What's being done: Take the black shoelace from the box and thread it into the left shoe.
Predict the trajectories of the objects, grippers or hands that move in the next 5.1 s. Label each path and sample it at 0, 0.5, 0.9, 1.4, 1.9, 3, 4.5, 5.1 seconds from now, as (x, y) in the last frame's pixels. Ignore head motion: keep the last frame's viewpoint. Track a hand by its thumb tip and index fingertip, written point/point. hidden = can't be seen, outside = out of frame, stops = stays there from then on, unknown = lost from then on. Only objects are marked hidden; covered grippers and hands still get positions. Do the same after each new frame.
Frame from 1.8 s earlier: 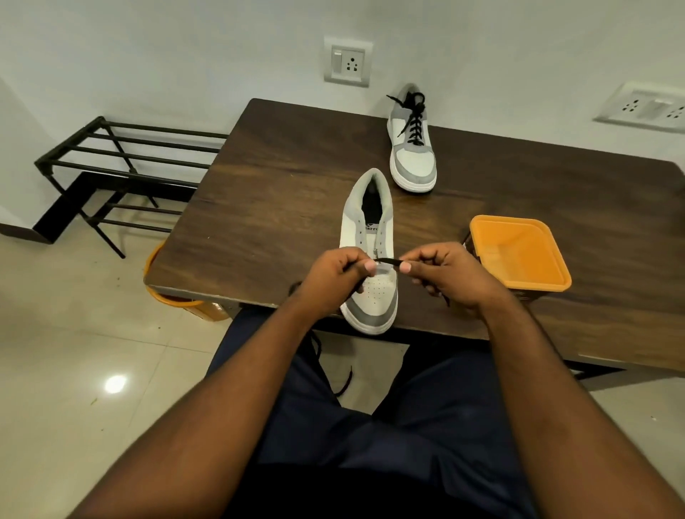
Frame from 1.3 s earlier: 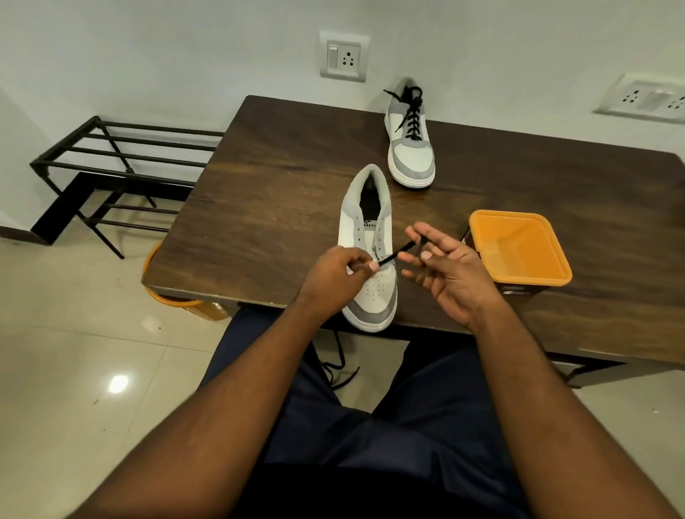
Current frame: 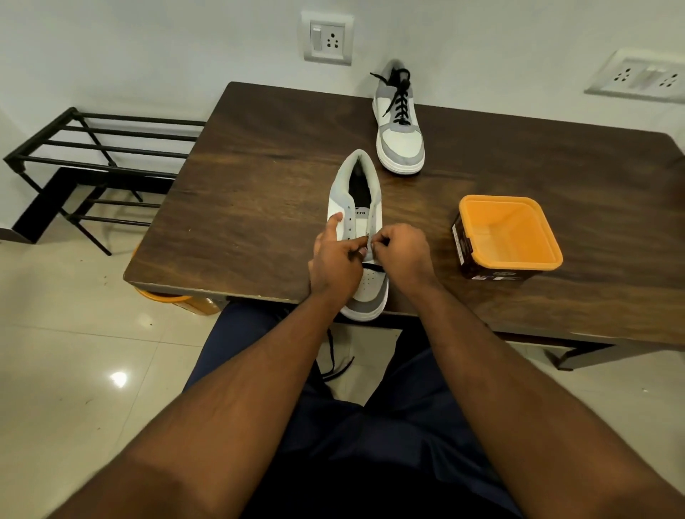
black shoelace: (375, 268) (383, 252) (368, 251) (364, 227) (366, 271) (368, 223) (362, 235) (362, 237)
left hand: (361, 247)/(366, 238) (366, 249)/(362, 244) (331, 222)/(335, 212) (302, 61)/(317, 53) (362, 231)/(361, 234) (354, 13)/(362, 18) (359, 195)/(351, 186) (339, 281)/(358, 332)
right hand: (378, 240)/(373, 244) (364, 261)/(367, 241) (362, 263)/(377, 240) (366, 266)/(375, 242) (366, 238)/(378, 238) (365, 245)/(374, 251) (370, 245)/(374, 243) (366, 263)/(365, 266)

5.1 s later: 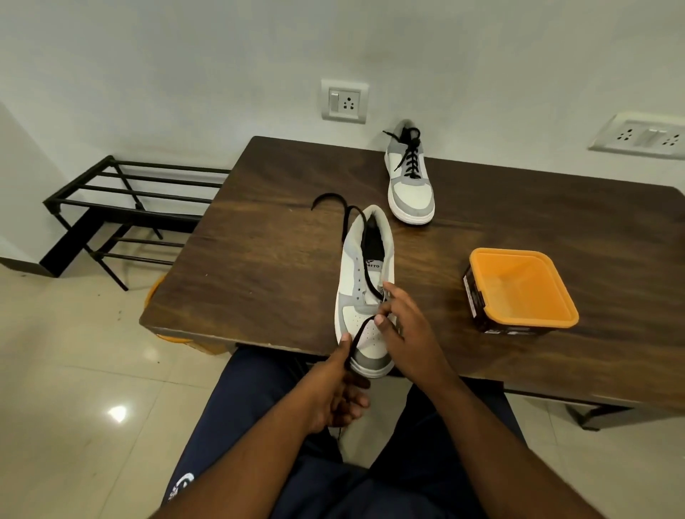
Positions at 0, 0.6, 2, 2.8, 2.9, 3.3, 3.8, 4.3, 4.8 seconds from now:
black shoelace: (374, 290) (355, 326) (358, 290) (366, 299) (362, 300) (359, 294) (350, 301) (345, 306) (359, 291)
left hand: (350, 334)/(368, 388) (332, 308)/(335, 316) (347, 291)/(340, 259) (352, 304)/(355, 307) (336, 303)/(339, 307) (362, 300)/(364, 287) (343, 299)/(346, 297) (352, 298)/(357, 301) (352, 296)/(366, 263)
right hand: (377, 317)/(377, 320) (364, 330)/(390, 345) (371, 294)/(364, 285) (377, 301)/(375, 296) (384, 303)/(379, 294) (364, 293)/(360, 288) (377, 291)/(369, 285) (363, 306)/(363, 285) (388, 296)/(364, 289)

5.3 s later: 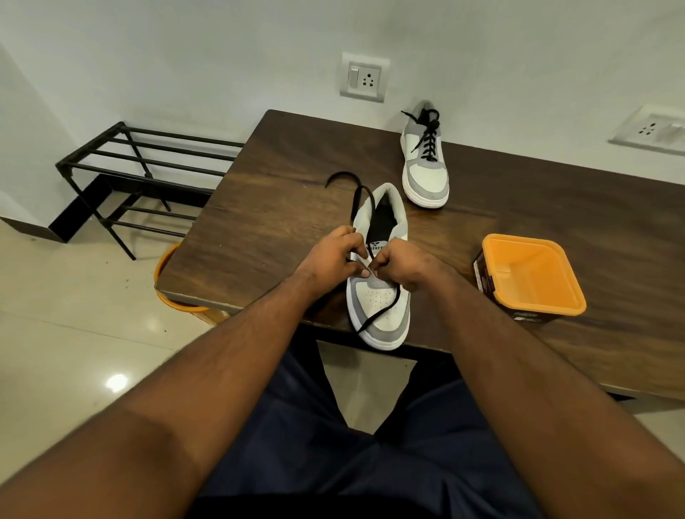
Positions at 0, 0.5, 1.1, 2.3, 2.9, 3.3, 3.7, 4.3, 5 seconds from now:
black shoelace: (370, 259) (381, 256) (372, 269) (371, 267) (379, 252) (379, 262) (382, 256) stops
left hand: (365, 277)/(362, 259) (379, 294)/(367, 263) (390, 295)/(374, 257) (393, 291)/(373, 245) (394, 283)/(373, 246) (407, 295)/(373, 240) (403, 299)/(373, 247) (405, 290)/(373, 244) (405, 298)/(376, 246)
right hand: (379, 271)/(371, 277) (397, 231)/(388, 220) (381, 257)/(375, 247) (375, 257)/(372, 254) (388, 229)/(390, 209) (377, 253)/(376, 250) (400, 194)/(400, 176) (386, 265)/(390, 260) (381, 211)/(387, 223)

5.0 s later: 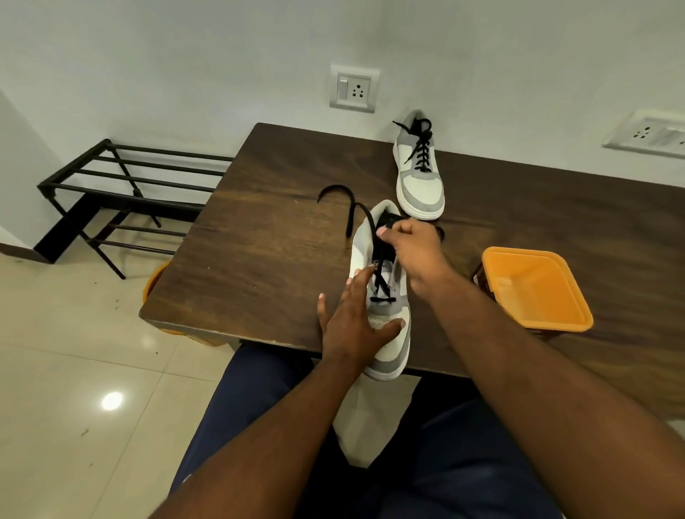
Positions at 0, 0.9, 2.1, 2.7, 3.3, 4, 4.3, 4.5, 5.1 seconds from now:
black shoelace: (381, 278) (372, 300) (366, 307) (387, 295) (387, 293) (392, 295) (393, 294) (394, 295) (398, 293)
left hand: (404, 319)/(372, 265) (339, 271)/(344, 288) (309, 292)/(316, 297) (391, 305)/(392, 298) (380, 300)/(383, 301) (388, 281)/(390, 294) (385, 285)/(389, 299) (388, 285)/(392, 299) (401, 309)/(382, 287)
right hand: (375, 229)/(383, 242) (380, 324)/(378, 329) (418, 329)/(413, 321) (389, 311)/(395, 310) (411, 290)/(405, 285) (399, 286)/(393, 291) (400, 287)/(394, 291) (404, 288)/(396, 297) (470, 260)/(465, 254)

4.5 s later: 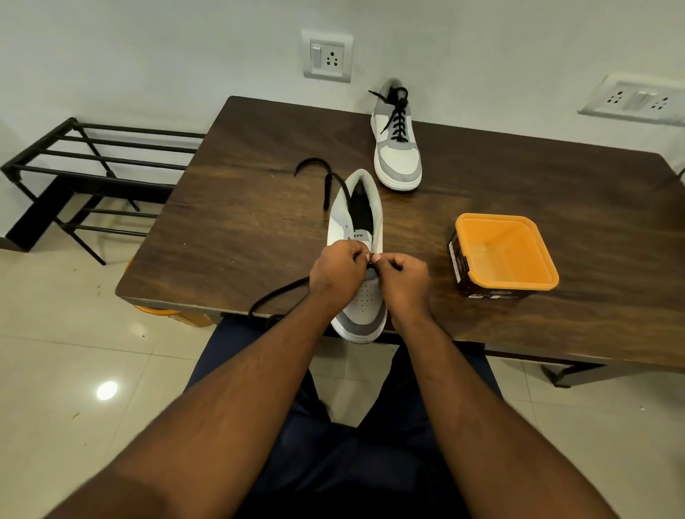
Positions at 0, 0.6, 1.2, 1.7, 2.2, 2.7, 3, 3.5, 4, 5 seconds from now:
black shoelace: (369, 262) (373, 260) (371, 262) (369, 262) (380, 258) (373, 256) (383, 253) (380, 261) (386, 254) (354, 255)
left hand: (363, 253)/(368, 266) (376, 276)/(358, 255) (372, 276)/(357, 250) (373, 275)/(357, 253) (375, 276)/(356, 256) (373, 276)/(356, 254) (375, 275)/(356, 259) (374, 278)/(355, 247) (376, 274)/(355, 240) (374, 274)/(348, 247)
right hand: (379, 255)/(371, 265) (442, 224)/(436, 218) (374, 258)/(375, 264) (370, 256)/(373, 262) (472, 167)/(471, 177) (373, 255)/(374, 263) (484, 141)/(488, 145) (385, 265)/(387, 237) (439, 229)/(444, 230) (354, 247)/(358, 246)

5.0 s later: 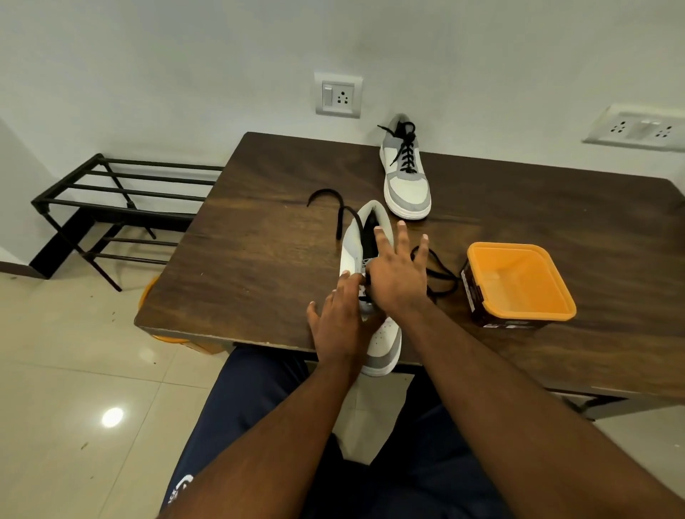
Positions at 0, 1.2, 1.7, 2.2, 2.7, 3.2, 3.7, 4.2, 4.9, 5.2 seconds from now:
black shoelace: (366, 285) (382, 289) (400, 299) (386, 296) (382, 302) (372, 296) (370, 295) (367, 294) (355, 287) (366, 293)
left hand: (387, 304)/(361, 277) (385, 304)/(356, 256) (384, 304)/(347, 264) (386, 304)/(336, 257) (384, 303)/(345, 271) (379, 302)/(345, 271) (349, 294)/(342, 278) (355, 284)/(354, 287) (240, 238)/(241, 233) (357, 292)/(351, 286)
right hand: (367, 277)/(371, 275) (375, 293)/(382, 282) (412, 319)/(435, 285) (396, 296)/(396, 292) (394, 284)/(391, 274) (378, 281)/(369, 284) (363, 284)/(360, 291) (364, 286)/(357, 290) (365, 294)/(365, 284) (362, 304)/(368, 275)

